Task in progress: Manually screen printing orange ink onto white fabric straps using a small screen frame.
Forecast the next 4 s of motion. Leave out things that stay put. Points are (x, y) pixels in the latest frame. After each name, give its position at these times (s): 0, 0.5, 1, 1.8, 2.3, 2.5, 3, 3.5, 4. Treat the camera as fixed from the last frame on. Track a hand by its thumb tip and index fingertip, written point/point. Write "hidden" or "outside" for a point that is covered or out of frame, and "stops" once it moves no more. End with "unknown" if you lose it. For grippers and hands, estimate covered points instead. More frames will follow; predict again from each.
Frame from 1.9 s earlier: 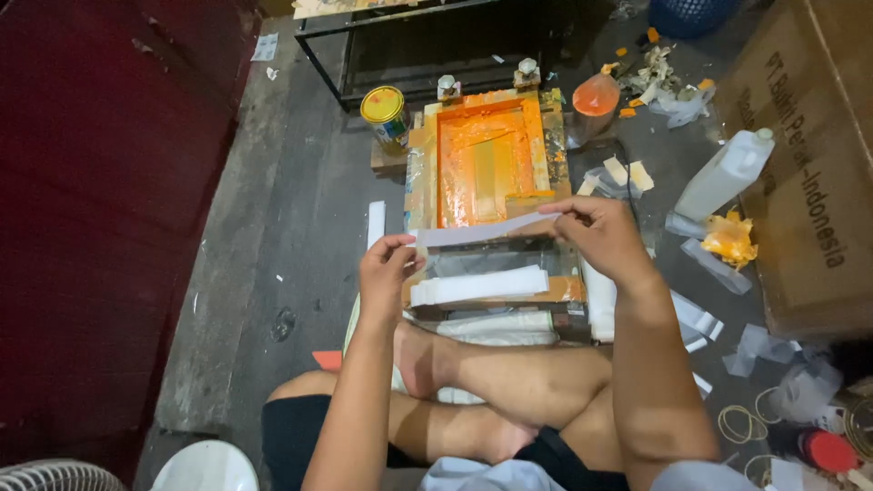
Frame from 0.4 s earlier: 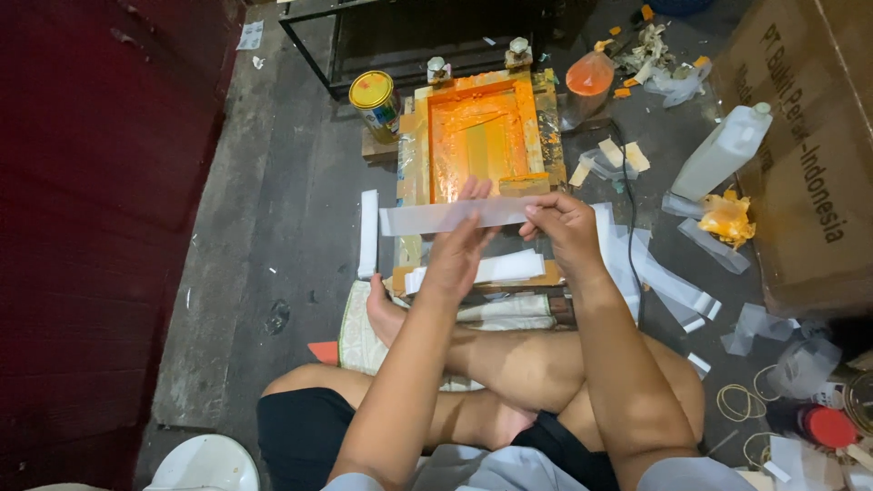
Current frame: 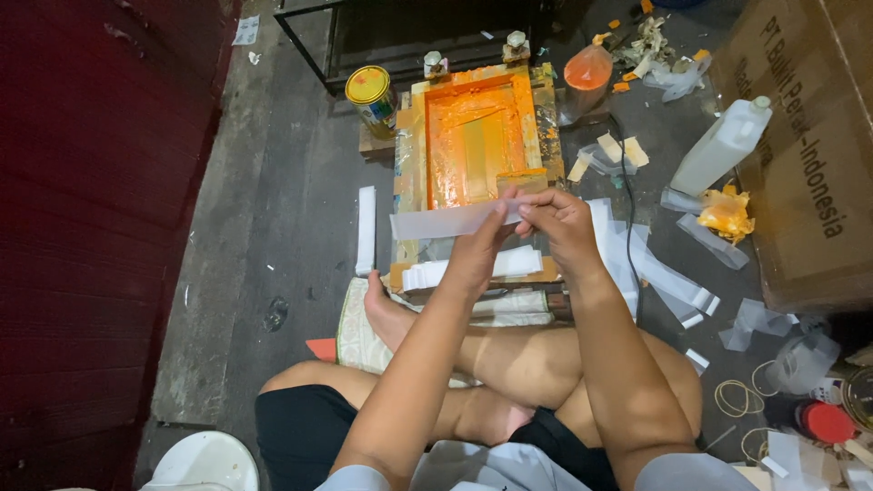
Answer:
translucent white fabric strap: (461, 221) (466, 216) (476, 210) (519, 220) (525, 223) (510, 221) (451, 226) (421, 255) (385, 277)
left hand: (504, 202)/(510, 185) (440, 215)/(444, 200) (409, 217)/(417, 205) (442, 222)/(452, 207) (454, 229)/(457, 213) (441, 229)/(445, 214) (391, 236)/(397, 221) (370, 276)/(368, 264) (347, 299)/(341, 282)
right hand: (523, 209)/(523, 200) (536, 203)/(535, 194) (548, 192)/(542, 187) (478, 228)/(475, 230) (482, 222)/(474, 223) (493, 215)/(486, 211) (514, 197)/(509, 185) (480, 236)/(472, 223) (432, 275)/(425, 264)

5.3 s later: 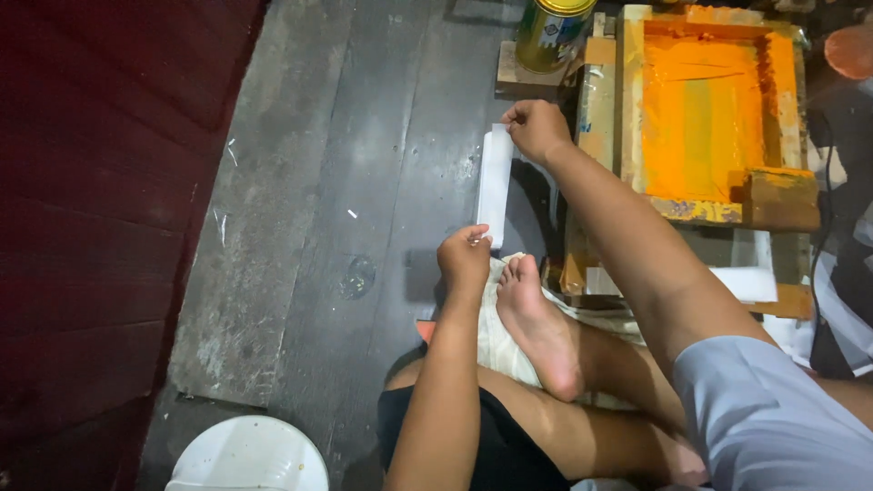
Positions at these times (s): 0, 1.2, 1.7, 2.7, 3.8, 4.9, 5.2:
translucent white fabric strap: (494, 181) (498, 194) (526, 196) stops
translucent white fabric strap: hidden hidden hidden (690, 290) (710, 302) (789, 267) (765, 258)
left hand: (486, 242)/(486, 230) (495, 233)/(484, 225) (488, 235)/(482, 234) (636, 317)/(638, 273) (648, 320)/(646, 286) (699, 264)/(674, 236) (675, 250)/(651, 236)
right hand: (511, 127)/(505, 127) (505, 154)/(498, 141) (600, 296)/(586, 282) (741, 314)/(735, 266) (772, 321)/(761, 285) (858, 294)/outside (856, 275)/(871, 237)

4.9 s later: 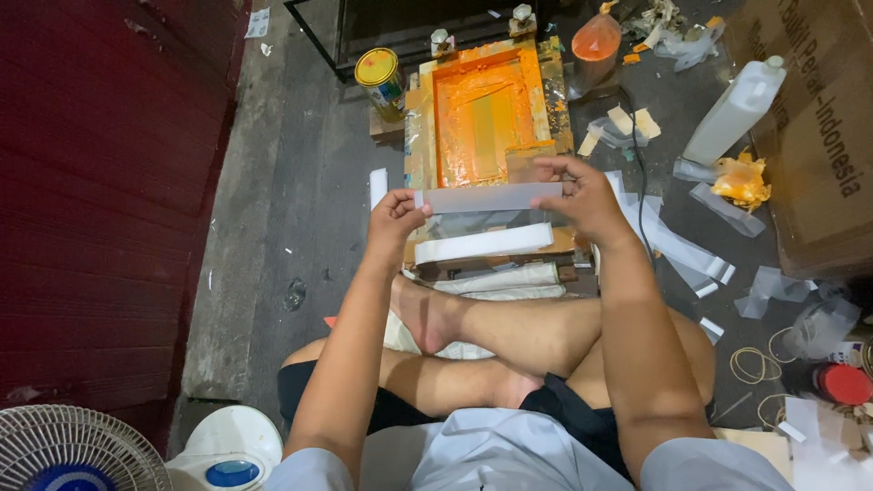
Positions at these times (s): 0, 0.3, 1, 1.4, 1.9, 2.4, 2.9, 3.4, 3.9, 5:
translucent white fabric strap: (488, 198) (482, 197) (488, 186) (512, 193) (523, 201) (481, 199) (456, 196) (454, 197) (439, 203) (448, 203)
left hand: (431, 209)/(418, 196) (422, 205)/(411, 200) (424, 203)/(416, 200) (447, 211)/(438, 205) (461, 220)/(450, 211) (418, 215)/(408, 207) (395, 216)/(387, 209) (391, 213)/(384, 204) (456, 198)/(447, 169) (462, 184)/(468, 169)
right hand: (531, 205)/(536, 160) (539, 194)/(541, 166) (549, 167)/(543, 141) (484, 215)/(487, 220) (481, 215)/(479, 223) (505, 194)/(498, 205) (517, 184)/(510, 185) (516, 186)/(516, 177) (512, 190)/(513, 182) (519, 192)/(521, 186)

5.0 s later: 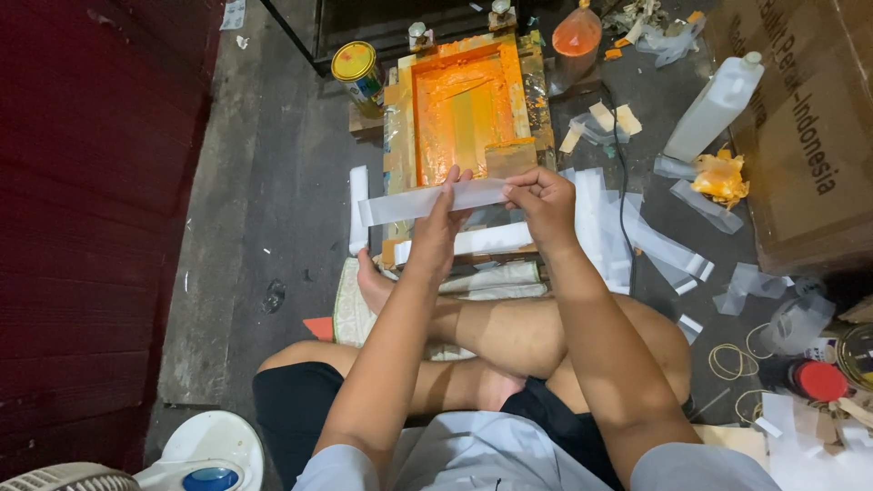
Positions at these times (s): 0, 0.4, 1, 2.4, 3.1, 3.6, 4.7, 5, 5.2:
translucent white fabric strap: (435, 200) (457, 191) (466, 188) (467, 173) (452, 184) (459, 194) (471, 181) (472, 180) (477, 176)
left hand: (449, 182)/(455, 165) (394, 191)/(405, 176) (403, 196)/(400, 204) (405, 192)/(392, 190) (439, 190)/(422, 161) (506, 171)/(505, 144) (410, 179)/(414, 159) (404, 179)/(414, 160) (403, 181)/(416, 161)
right hand: (507, 189)/(509, 182) (527, 180)/(526, 172) (529, 176)/(527, 164) (531, 164)/(540, 154) (521, 175)/(527, 168) (510, 183)/(517, 177) (539, 171)/(546, 165) (541, 168)/(548, 163) (543, 164)/(547, 153)

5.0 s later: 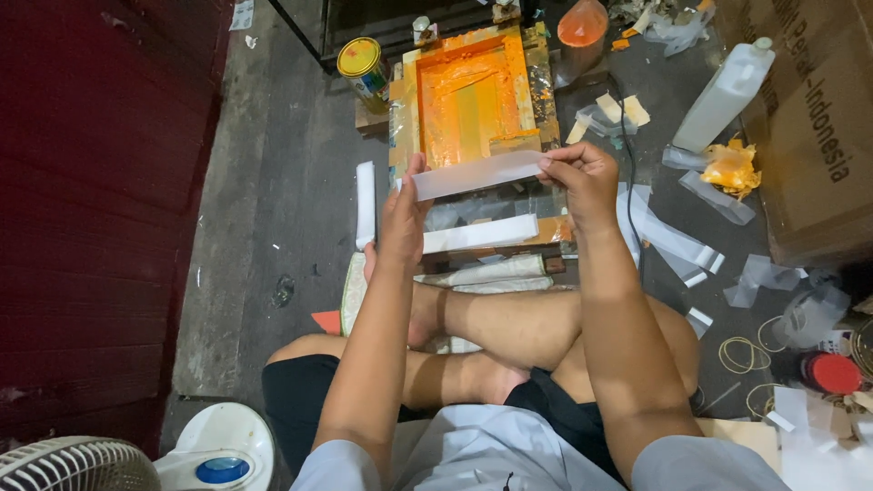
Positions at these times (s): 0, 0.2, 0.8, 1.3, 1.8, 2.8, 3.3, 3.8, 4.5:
translucent white fabric strap: (475, 173) (480, 170) (526, 178) (543, 183) (508, 185) (469, 177) (466, 180) (466, 181) (452, 196)
left hand: (407, 173)/(417, 155) (406, 175)/(419, 156) (440, 178)/(459, 159) (464, 186)/(472, 166) (437, 186)/(449, 169) (404, 184)/(410, 177) (411, 191)/(405, 194) (414, 195)/(406, 198) (418, 256)/(413, 250)
right hand: (544, 160)/(551, 156) (546, 157)/(549, 146) (489, 184)/(485, 170) (478, 193)/(470, 175) (496, 178)/(488, 166) (531, 157)/(521, 146) (532, 157)/(531, 145) (532, 154)/(530, 145) (500, 201)/(499, 156)

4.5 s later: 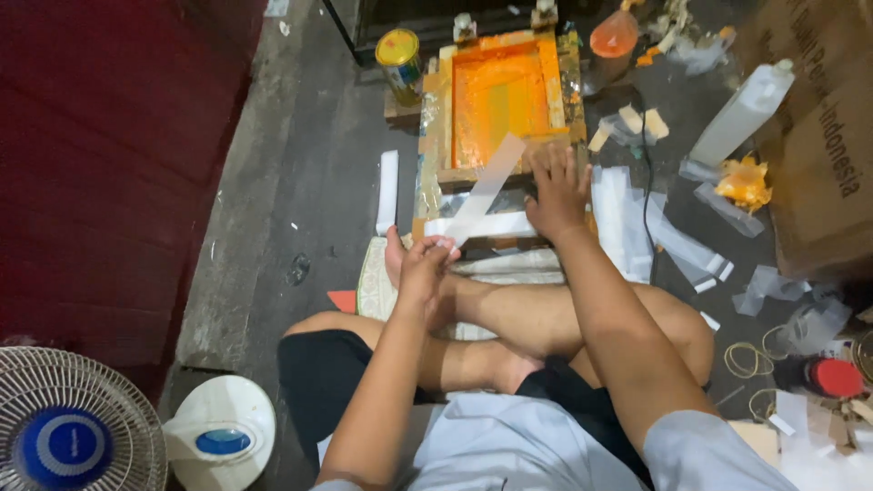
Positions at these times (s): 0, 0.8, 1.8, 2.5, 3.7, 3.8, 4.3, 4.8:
translucent white fabric strap: (486, 190) (477, 214) (497, 164) (499, 172) (496, 170) (496, 169) (499, 185) (499, 185)
wooden screen frame with orange ink: (502, 106) (495, 101) (488, 72) (488, 68) (492, 77) (493, 78) (502, 98) (500, 115)
left hand: (447, 245)/(441, 239) (470, 272)/(459, 265) (503, 188)/(493, 181) (499, 198)/(496, 187) (519, 214)/(506, 199) (519, 214)/(507, 195) (463, 196)/(421, 164) (451, 194)/(439, 173)
right hand: (529, 200)/(532, 157) (522, 159)/(523, 138) (518, 119)/(529, 84) (517, 117)/(530, 82) (522, 131)/(530, 90) (525, 133)/(530, 91) (535, 169)/(525, 124) (533, 191)/(518, 145)

